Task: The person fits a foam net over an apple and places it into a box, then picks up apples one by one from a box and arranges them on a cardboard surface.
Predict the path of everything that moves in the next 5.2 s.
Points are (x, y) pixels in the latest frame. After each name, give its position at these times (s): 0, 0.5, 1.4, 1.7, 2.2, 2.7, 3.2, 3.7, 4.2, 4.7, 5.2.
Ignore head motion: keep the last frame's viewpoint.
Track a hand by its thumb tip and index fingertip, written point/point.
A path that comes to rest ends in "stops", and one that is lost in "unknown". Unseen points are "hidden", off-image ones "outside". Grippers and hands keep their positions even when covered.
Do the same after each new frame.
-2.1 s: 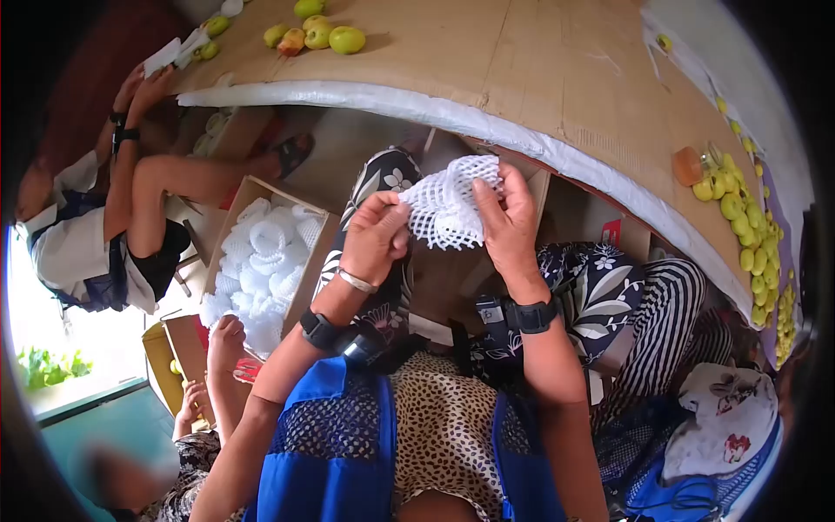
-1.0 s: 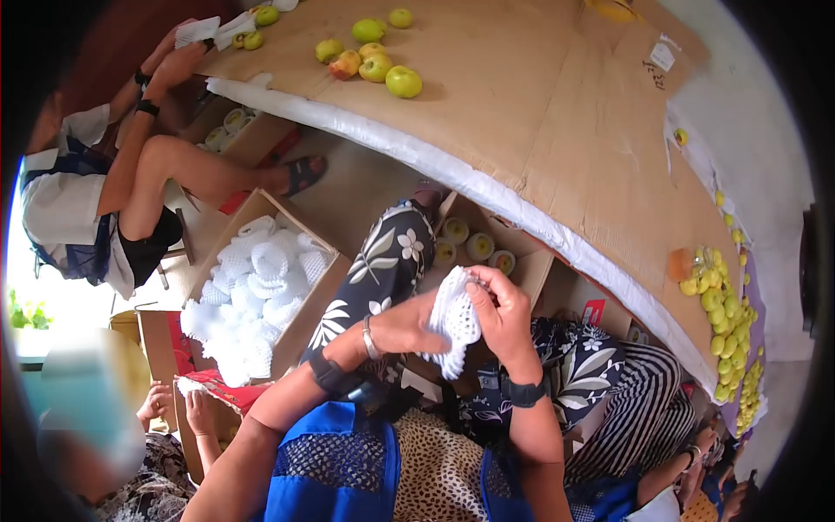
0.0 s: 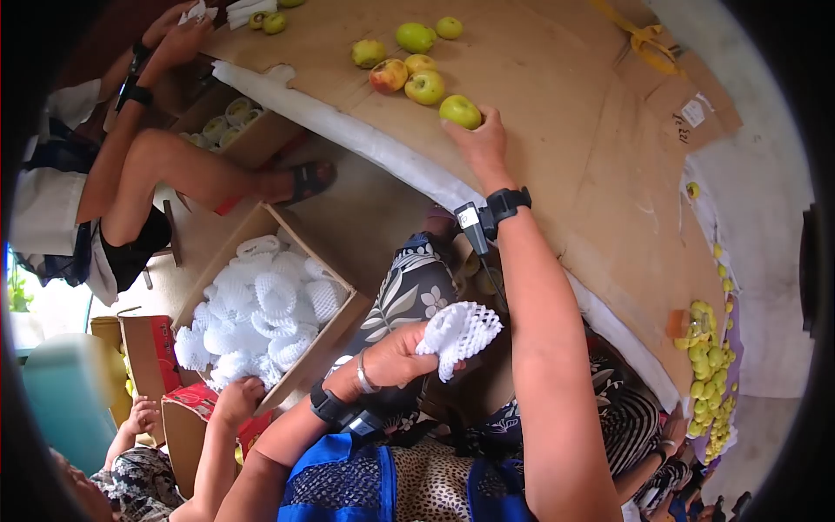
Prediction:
white foam net: (461, 334) (471, 320) (494, 361) (500, 366) (500, 368) (502, 364) (501, 385) (551, 388) (519, 380) (522, 379) (511, 363)
yellow-green apple with brown spot: (459, 114) (605, 280) (626, 397) (638, 383) (633, 378) (621, 385) (568, 407) (555, 423) (538, 403) (536, 393) (516, 369)
left hand: (438, 365)/(467, 348) (469, 363)/(486, 330) (473, 379)/(499, 352) (480, 385)/(505, 357) (476, 384)/(502, 363) (479, 388)/(503, 359) (479, 400)/(503, 369) (534, 394)/(534, 378) (503, 386)/(503, 379) (511, 401)/(508, 393) (496, 377)/(487, 358)
right hand: (443, 120)/(475, 108) (631, 281)/(596, 262) (597, 403)/(650, 385) (635, 399)/(640, 359) (635, 397)/(643, 355) (620, 402)/(617, 364) (586, 408)/(565, 386) (565, 433)/(548, 399) (527, 421)/(547, 378) (509, 405)/(555, 366) (519, 393)/(550, 373)

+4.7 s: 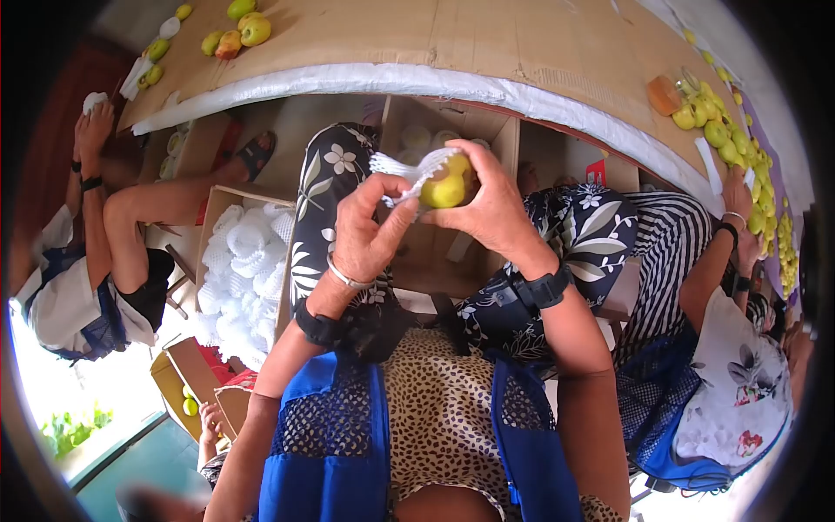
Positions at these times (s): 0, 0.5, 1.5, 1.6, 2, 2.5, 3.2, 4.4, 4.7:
white foam net: (415, 171) (403, 165) (463, 168) (459, 167) (421, 165) (411, 170) (416, 179) (419, 193) (386, 178)
yellow-green apple with brown spot: (445, 181) (417, 171) hidden hidden hidden (409, 181) (415, 185) (398, 184) (389, 186)
left hand: (413, 201)/(406, 193) (414, 195)/(396, 181) (412, 173)/(407, 152) (410, 171)/(407, 153) (409, 175)/(403, 146) (411, 178)/(389, 162) (393, 181)/(388, 176) (372, 151)/(403, 156) (356, 163)/(390, 149)
right hand: (428, 213)/(458, 144) (427, 191)/(445, 150) (433, 185)/(436, 184) (429, 193)/(431, 193) (428, 199)/(458, 172) (430, 185)/(436, 152) (426, 186)/(437, 159) (419, 198)/(420, 163) (435, 197)/(449, 122)

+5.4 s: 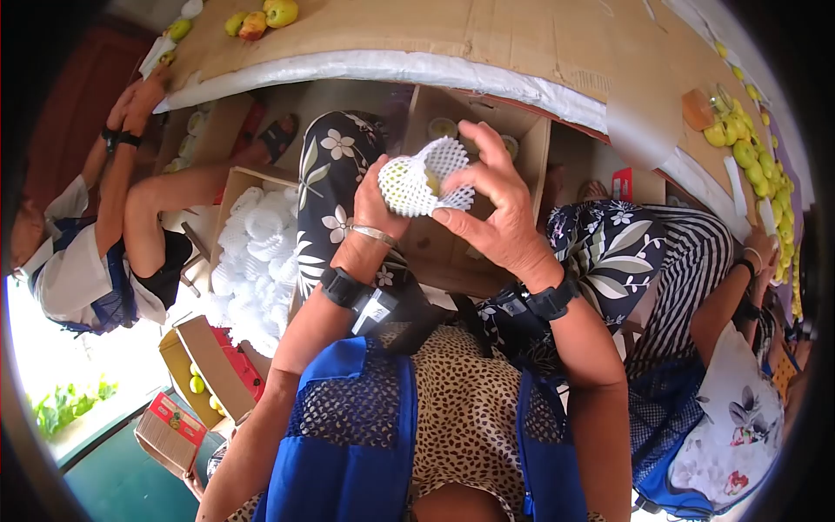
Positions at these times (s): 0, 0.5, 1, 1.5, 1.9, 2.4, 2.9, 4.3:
white foam net: (425, 180) (436, 172) (440, 164) (430, 164) (435, 167) (428, 171) (395, 157) (429, 158)
yellow-green apple with brown spot: (407, 187) (413, 167) (419, 160) (409, 160) (414, 166) (416, 174) (382, 162) (422, 171)
left hand: (388, 160)/(406, 156) (374, 137)/(390, 136) (381, 133)/(405, 128) (381, 152)/(381, 134) (384, 139)/(412, 135) (385, 144)/(414, 144) (365, 143)/(399, 131) (405, 142)/(427, 142)
right hand: (436, 218)/(452, 177) (424, 217)/(444, 152) (423, 207)/(450, 149) (426, 202)/(448, 146) (424, 204)/(446, 152) (422, 206)/(446, 153) (440, 173)/(441, 181) (454, 176)/(452, 163)

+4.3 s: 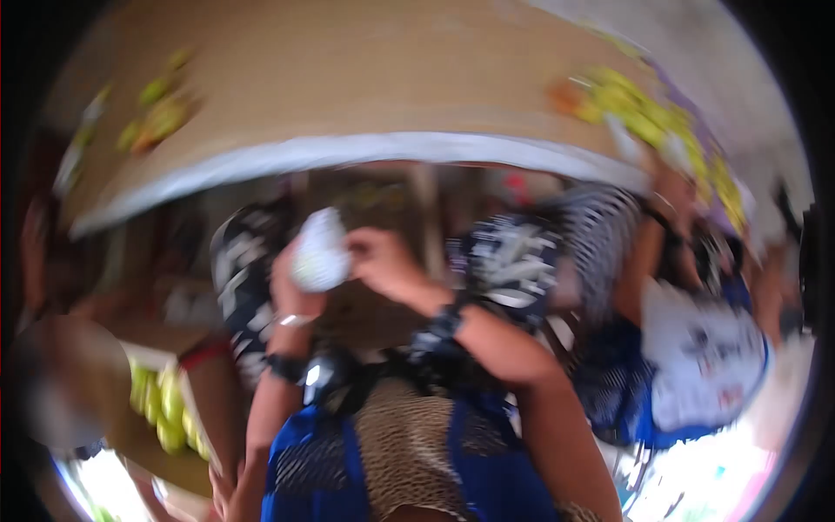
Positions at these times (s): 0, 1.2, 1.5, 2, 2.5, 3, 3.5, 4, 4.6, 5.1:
white foam net: (320, 252) (316, 220) (295, 243) (302, 260) (301, 281) (312, 282) (328, 286) (304, 307) (293, 315) (316, 299)
yellow-green apple with brown spot: (318, 265) (317, 234) (292, 257) (298, 265) (304, 284) (298, 282) (313, 289) (304, 307) (292, 314) (302, 308)
left hand: (295, 244)/(314, 236) (280, 226)/(307, 208) (251, 239)/(277, 220) (293, 261)/(281, 239) (272, 266)/(297, 251) (274, 259)/(292, 253) (273, 270)/(299, 251) (266, 284)/(300, 262) (257, 292)/(285, 268) (271, 284)/(305, 266)
right hand: (347, 262)/(342, 249) (399, 170)/(382, 163) (317, 250)/(306, 226) (335, 266)/(337, 255) (318, 305)/(314, 290) (325, 305)/(333, 247) (327, 308)/(323, 258) (321, 330)/(322, 293) (312, 326)/(316, 306) (333, 326)/(320, 286)

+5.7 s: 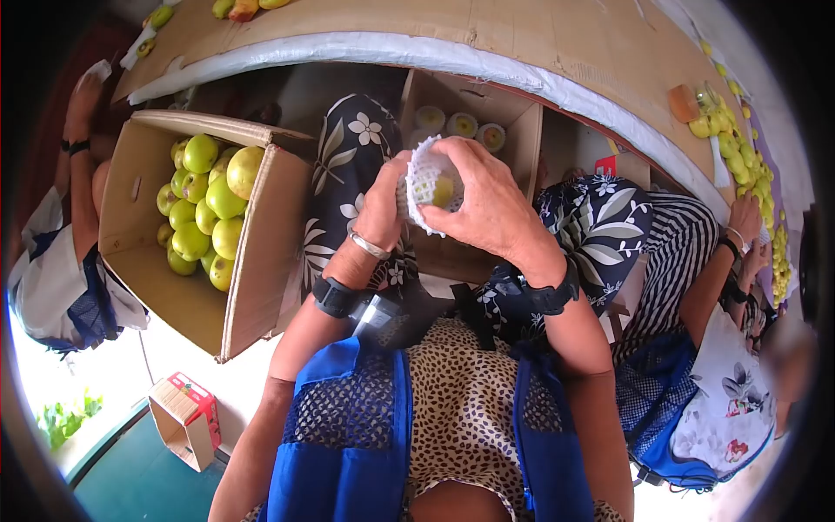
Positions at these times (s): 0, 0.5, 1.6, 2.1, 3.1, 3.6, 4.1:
white foam net: (428, 185) (427, 177) (417, 164) (451, 172) (462, 158) (466, 157) (458, 160)
yellow-green apple with brown spot: (432, 189) (421, 176) (416, 149) (454, 167) (462, 156) (466, 156) (458, 158)
left hand: (400, 154)/(426, 149) (380, 143)/(425, 125) (360, 133)/(413, 120) (400, 143)/(452, 138) (453, 166)/(436, 134) (453, 153)/(466, 136) (439, 154)/(457, 134)
right hand: (426, 205)/(439, 149) (463, 176)/(462, 158) (431, 225)/(437, 209) (426, 204)/(486, 117) (507, 162)/(500, 128) (510, 156)/(495, 125) (499, 158)/(481, 131)

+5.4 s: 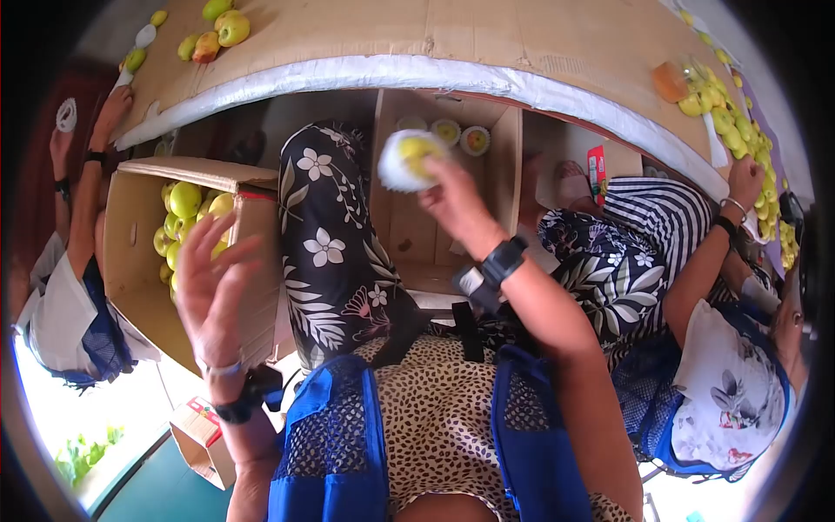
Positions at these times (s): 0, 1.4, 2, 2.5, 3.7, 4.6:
white foam net: (411, 161) (438, 162) (438, 162) (438, 162) hidden hidden
yellow-green apple with brown spot: (417, 157) (438, 162) (438, 162) (438, 162) hidden hidden
green apple: (185, 200) (185, 200) (190, 192) (170, 235) (68, 223) outside
large yellowish apple: (222, 209) (222, 209) (222, 209) (223, 218) (93, 182) hidden
left hand: (245, 270)/(211, 214) (81, 216)/(83, 203) (205, 202)/(179, 176) (172, 256)/(180, 211) (55, 247)/(75, 179) (278, 2)/outside
right hand: (429, 157)/(423, 158) (454, 174)/(453, 173) (460, 131)/(454, 116) (456, 116)/(452, 107) (407, 102)/(399, 101) (409, 143)/(400, 135)

